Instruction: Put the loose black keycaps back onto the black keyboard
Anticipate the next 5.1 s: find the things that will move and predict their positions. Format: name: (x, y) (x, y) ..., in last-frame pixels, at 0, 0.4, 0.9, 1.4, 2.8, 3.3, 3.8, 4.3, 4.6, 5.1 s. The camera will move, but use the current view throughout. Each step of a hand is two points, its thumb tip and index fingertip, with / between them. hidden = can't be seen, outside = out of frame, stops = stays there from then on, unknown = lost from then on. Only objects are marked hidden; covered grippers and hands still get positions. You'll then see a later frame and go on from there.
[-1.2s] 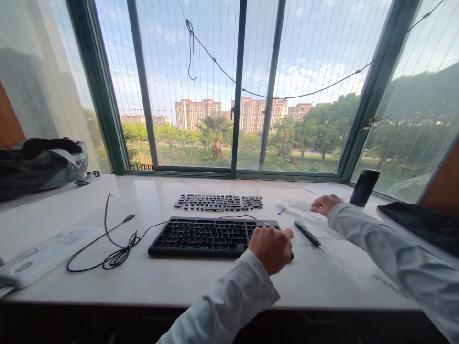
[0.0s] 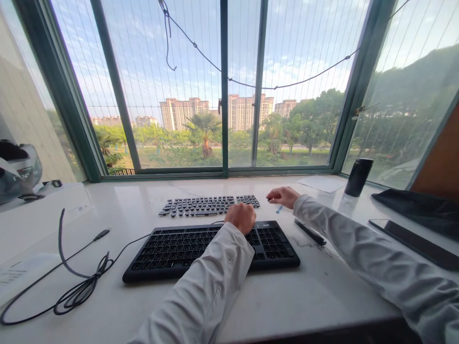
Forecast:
small black keycap: (269, 199) (276, 227) stops
long black keycap: hidden hidden hidden hidden hidden hidden hidden (259, 205) (262, 204) (274, 212)
left hand: (254, 211)/(250, 215) (261, 215)/(257, 218) (266, 218)/(259, 222) (277, 230)/(277, 231) (279, 232)/(275, 235) (273, 224)/(269, 228) unknown
right hand: (268, 203)/(266, 199) (280, 231)/(273, 225) (279, 232)/(273, 228) (279, 229)/(273, 227) (275, 229)/(276, 228) (275, 226)/(276, 224) (272, 215)/(273, 214) (260, 207)/(259, 208) (264, 204)/(264, 208) (276, 215)/(280, 217)

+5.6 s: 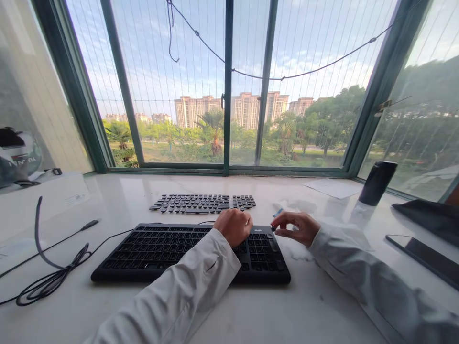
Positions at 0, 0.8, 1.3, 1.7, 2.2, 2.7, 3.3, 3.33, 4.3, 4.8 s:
long black keycap: (273, 229) (271, 232) (274, 233) (273, 228) (273, 227) (272, 225) (276, 249) (275, 250) (275, 262) (275, 262)
left hand: (250, 219)/(246, 225) (249, 217)/(246, 224) (249, 216)/(245, 223) (249, 217)/(245, 222) (249, 217)/(245, 223) (249, 217)/(245, 223) (250, 217)/(245, 224) (250, 217)/(245, 224) (254, 223)/(248, 229) (274, 265)/(273, 256)
right hand: (275, 233)/(272, 227) (273, 235)/(269, 230) (275, 237)/(271, 231) (275, 233)/(269, 227) (274, 228)/(270, 225) (274, 225)/(272, 224) (277, 257)/(269, 248) (277, 259)/(269, 250) (276, 274)/(267, 262) (276, 272)/(268, 261)

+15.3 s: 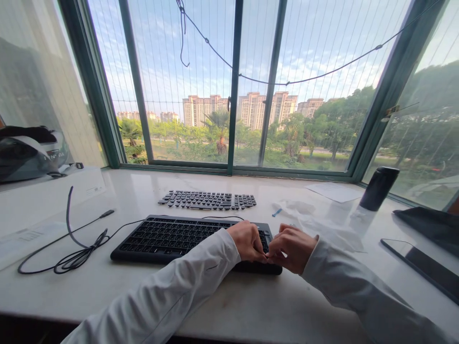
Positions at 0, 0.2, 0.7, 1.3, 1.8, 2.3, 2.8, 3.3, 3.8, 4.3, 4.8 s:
small black keycap: hidden hidden hidden hidden (253, 204) (254, 202) (268, 208) (267, 216) (265, 241) (263, 228) (263, 227)
left hand: (269, 264)/(265, 261) (269, 263)/(267, 260) (268, 260)/(267, 256) (253, 225)/(247, 224) (249, 222)/(246, 221) (250, 222)/(246, 221) (248, 219)/(244, 221) (249, 219)/(245, 221) (255, 227)/(251, 228) (261, 226)/(261, 221) (261, 229)/(262, 225)
right hand: (269, 259)/(271, 262) (268, 260)/(272, 261) (268, 258)/(269, 257) (271, 222)/(273, 222) (257, 203)/(259, 202) (255, 202)/(257, 204) (269, 210)/(271, 213) (267, 219)/(267, 215) (268, 247)/(263, 240) (265, 235)/(261, 227) (265, 230)/(271, 221)

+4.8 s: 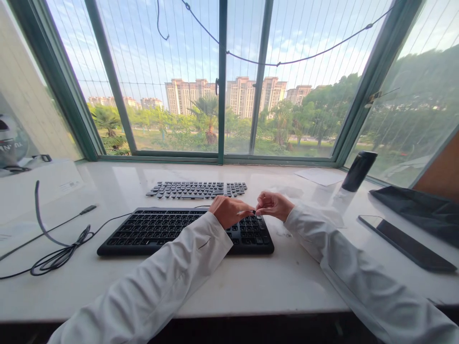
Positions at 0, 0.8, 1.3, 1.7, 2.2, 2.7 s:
left hand: (253, 214)/(254, 210) (255, 214)/(255, 210) (255, 216)/(254, 213) (255, 216)/(255, 214) (255, 223)/(257, 218) (256, 223)/(257, 218)
right hand: (257, 215)/(262, 206) (257, 213)/(266, 207) (257, 215)/(266, 209) (257, 215)/(266, 209) (260, 222)/(267, 214) (260, 225)/(267, 215)

